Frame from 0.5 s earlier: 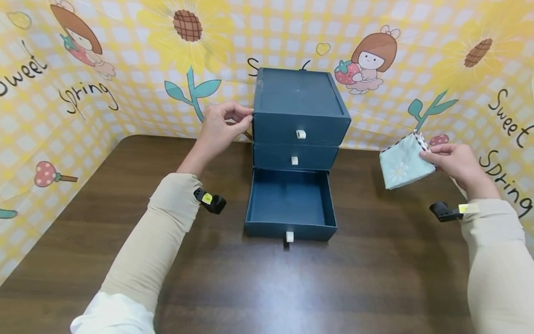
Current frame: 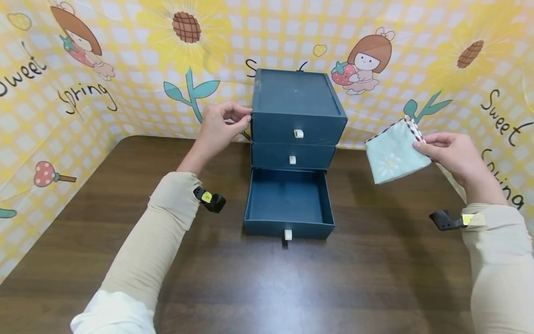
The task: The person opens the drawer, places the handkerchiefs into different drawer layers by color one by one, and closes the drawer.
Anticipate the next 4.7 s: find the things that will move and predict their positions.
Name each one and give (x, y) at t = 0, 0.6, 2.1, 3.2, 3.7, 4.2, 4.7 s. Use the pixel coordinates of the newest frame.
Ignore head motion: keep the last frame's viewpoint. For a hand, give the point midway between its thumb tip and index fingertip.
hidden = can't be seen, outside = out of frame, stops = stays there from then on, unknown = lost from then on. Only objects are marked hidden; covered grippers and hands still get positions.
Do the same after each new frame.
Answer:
light blue folded handkerchief: (397, 152) (379, 163) (313, 182) (275, 193) (276, 201) stops
right hand: (403, 145) (391, 155) (320, 170) (278, 189) (286, 201) (293, 209) (296, 199)

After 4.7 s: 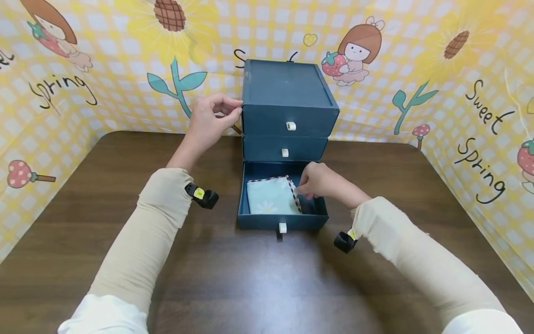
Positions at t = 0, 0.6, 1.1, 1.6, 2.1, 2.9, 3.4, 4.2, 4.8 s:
light blue folded handkerchief: (271, 197) (271, 197) (271, 197) (271, 197) (271, 197) (271, 197) (271, 197) (273, 185) (271, 176)
dark blue drawer with white pull tab: (282, 206) (282, 206) (282, 206) (282, 206) (282, 206) (283, 205) (283, 204) (283, 197) (282, 189)
right hand: (289, 193) (284, 196) (284, 209) (285, 218) (282, 229) (275, 236) (276, 233) (276, 220) (277, 208)

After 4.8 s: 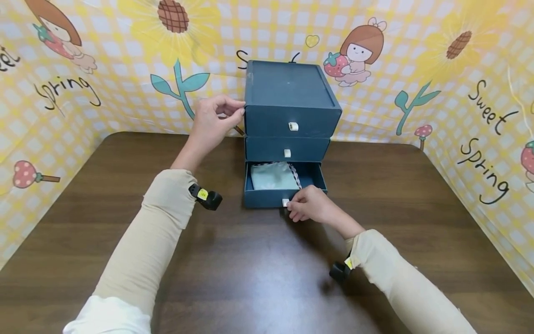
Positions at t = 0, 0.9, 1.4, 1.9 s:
dark blue drawer with white pull tab: (285, 189) (281, 178) (279, 173) (279, 170)
right hand: (279, 208) (277, 190) (276, 183) (275, 179)

